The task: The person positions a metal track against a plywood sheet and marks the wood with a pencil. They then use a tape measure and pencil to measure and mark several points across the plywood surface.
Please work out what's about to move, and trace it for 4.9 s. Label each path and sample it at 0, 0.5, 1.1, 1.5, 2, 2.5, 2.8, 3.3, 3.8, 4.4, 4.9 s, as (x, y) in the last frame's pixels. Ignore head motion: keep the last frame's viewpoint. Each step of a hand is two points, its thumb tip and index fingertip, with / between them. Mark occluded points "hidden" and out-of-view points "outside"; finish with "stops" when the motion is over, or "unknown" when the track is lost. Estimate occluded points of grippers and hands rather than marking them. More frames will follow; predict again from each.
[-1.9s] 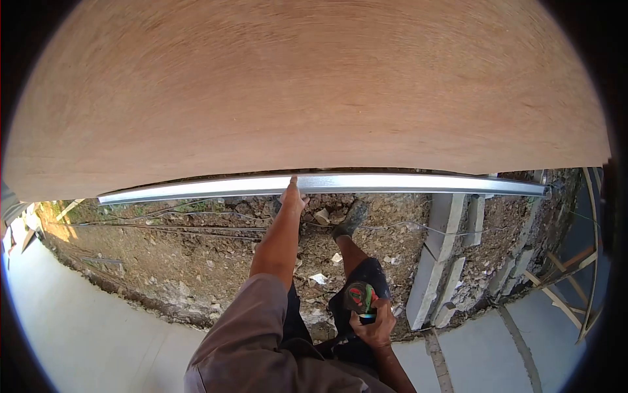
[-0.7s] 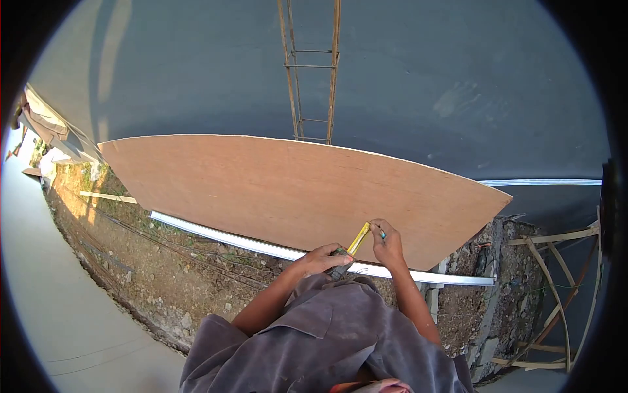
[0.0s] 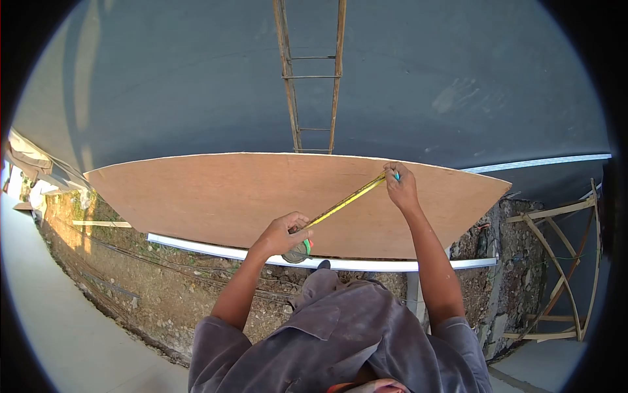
green tape measure with yellow blade: (297, 250) (242, 177) (249, 169) (249, 170) (250, 172) (302, 201) (334, 171) (331, 170) stops
light blue pencil: (397, 177) (358, 151) (352, 151) (351, 151) (349, 150) (380, 221) (380, 219) (364, 216) (359, 209) stops
left hand: (307, 231)/(307, 228) (245, 153)/(247, 157) (250, 146)/(250, 148) (249, 146)/(249, 149) (251, 151)/(252, 154) (319, 182)/(316, 181) (357, 155)/(353, 155) (361, 158)/(356, 159) stops
right hand: (389, 170)/(388, 169) (340, 149)/(339, 150) (338, 146)/(337, 144) (334, 146)/(336, 145) (336, 150)/(337, 150) (369, 221)/(368, 221) (370, 218)/(369, 219) (359, 214)/(357, 215) (353, 205)/(352, 205) stops

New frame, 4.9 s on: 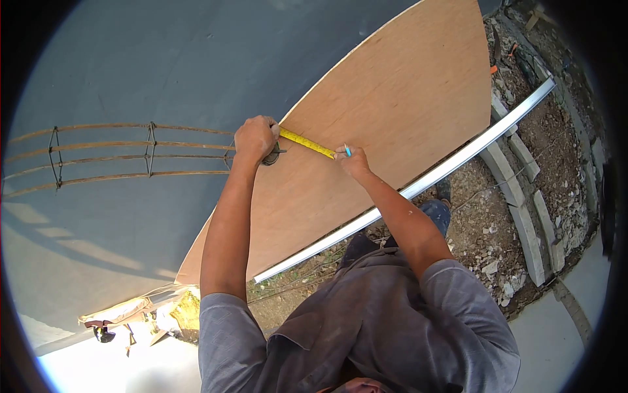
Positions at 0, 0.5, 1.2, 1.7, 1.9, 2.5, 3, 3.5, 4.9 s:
green tape measure with yellow blade: (271, 155) (267, 154) (267, 152) (270, 154) (271, 154) (263, 182) (244, 190) (244, 192) (278, 153)
light blue pencil: (347, 151) (326, 139) (330, 140) (338, 146) (335, 156) (371, 168) (427, 186) (425, 193) (323, 147)
left hand: (275, 127)/(274, 128) (269, 129)/(271, 131) (272, 127)/(273, 131) (274, 128)/(274, 128) (275, 127)/(273, 128) (252, 159)/(254, 161) (225, 177)/(229, 176) (226, 179)/(231, 180) (277, 126)/(276, 125)
right hand: (335, 155)/(337, 153) (313, 144)/(312, 144) (315, 145)/(315, 144) (325, 147)/(327, 145) (326, 155)/(326, 153) (365, 171)/(363, 172) (419, 187)/(419, 192) (420, 195)/(421, 200) (321, 149)/(317, 149)

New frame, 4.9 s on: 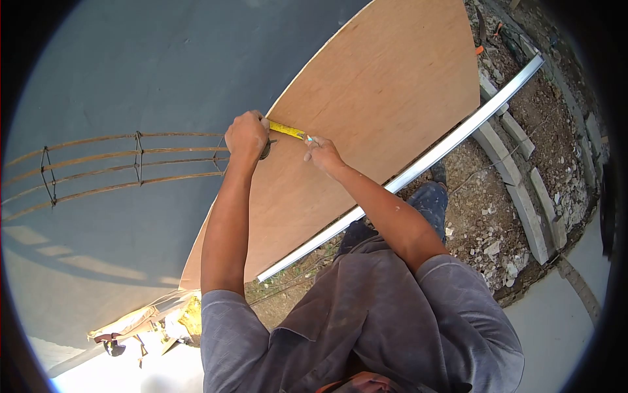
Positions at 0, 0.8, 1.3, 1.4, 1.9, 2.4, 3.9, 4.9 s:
silver metal track: (394, 185) (394, 185) (394, 185) (394, 185) (394, 185) (394, 185) (394, 185) (400, 204)
green tape measure with yellow blade: (265, 149) (264, 149) (265, 149) (266, 149) (279, 172) (382, 231) (462, 179) hidden
light blue pencil: (311, 140) (306, 138) (307, 141) (304, 143) (358, 149) (376, 186) hidden (442, 182)
left hand: (261, 122)/(260, 122) (261, 121)/(260, 121) (262, 121)/(261, 122) (262, 121)/(261, 122) (270, 149)/(272, 150) (377, 214)/(384, 201) (409, 220)/(390, 212) (317, 233)/(331, 226)
right hand: (308, 141)/(305, 142) (304, 142)/(301, 144) (304, 143)/(300, 143) (304, 143)/(300, 143) (347, 154)/(347, 154) (374, 191)/(374, 197) (460, 155)/(459, 159) (433, 176)/(435, 158)

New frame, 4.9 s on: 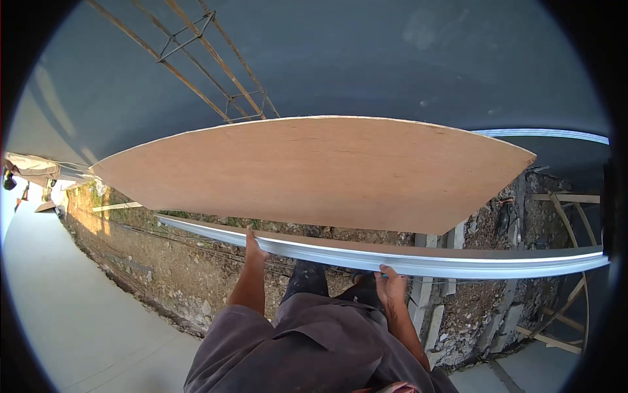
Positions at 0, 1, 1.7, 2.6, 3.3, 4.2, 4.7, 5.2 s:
silver metal track: (324, 253) (327, 186) (330, 183) (329, 180) (327, 169) (320, 190) (317, 201) (340, 259)
light blue pencil: (385, 276) (405, 203) (409, 196) (405, 196) (408, 197) (316, 184) (381, 236) hidden
left hand: (248, 227)/(261, 229) (232, 171)/(241, 172) (248, 168)/(252, 164) (241, 160)/(248, 161) (243, 156)/(249, 158) unknown
right hand: (382, 267)/(394, 256) (407, 185)/(409, 187) (408, 182)/(412, 183) (409, 170)/(409, 177) (421, 181)/(414, 181) (320, 178)/(325, 179) (375, 241)/(373, 240) (373, 303)/(375, 300)

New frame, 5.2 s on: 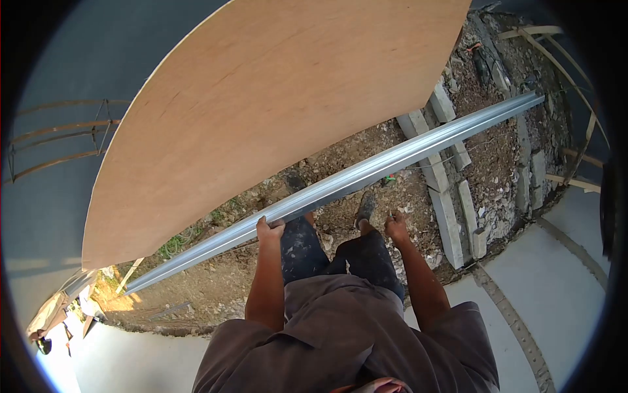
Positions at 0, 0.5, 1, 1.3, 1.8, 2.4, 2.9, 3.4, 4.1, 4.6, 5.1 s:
silver metal track: (329, 189) (326, 168) (323, 167) (275, 202) stops
green tape measure with yellow blade: (389, 180) (389, 180) (387, 186) (363, 204) (332, 234) (284, 225) (271, 183) (263, 159) (266, 153) (267, 155) (275, 165)
left hand: (264, 215)/(267, 215) (307, 179)/(307, 179) (304, 173)/(309, 176) (358, 202)/(350, 200) (322, 210)/(327, 209) (232, 176)/(226, 178) (170, 74)/(159, 74) (198, 97)/(162, 64) (203, 99)/(160, 65) stops
right hand: (388, 218)/(389, 213) (388, 187)/(394, 178) (383, 189)/(388, 183) (362, 213)/(365, 203) (323, 231)/(320, 206) (288, 215)/(287, 202) (267, 157)/(275, 164) (261, 134)/(269, 144) (259, 131)/(272, 137) (257, 134)/(266, 139) (263, 142)/(275, 146)

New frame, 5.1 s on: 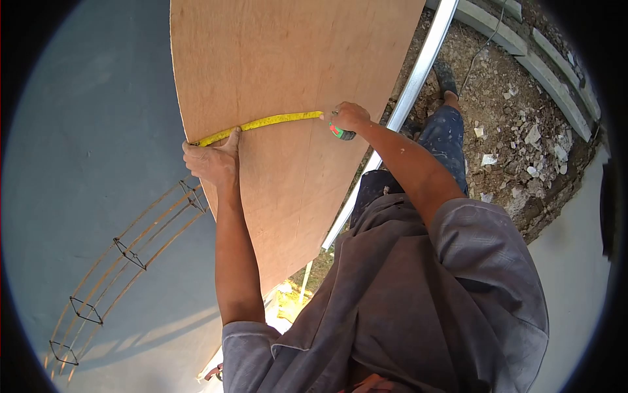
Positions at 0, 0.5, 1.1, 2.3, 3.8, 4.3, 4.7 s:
green tape measure with yellow blade: (341, 131) (383, 141) outside hidden hidden hidden hidden
left hand: (239, 133)/(186, 143) (201, 145)/(189, 141) unknown
right hand: (322, 119)/(339, 112) (359, 120)/(384, 116) outside unknown

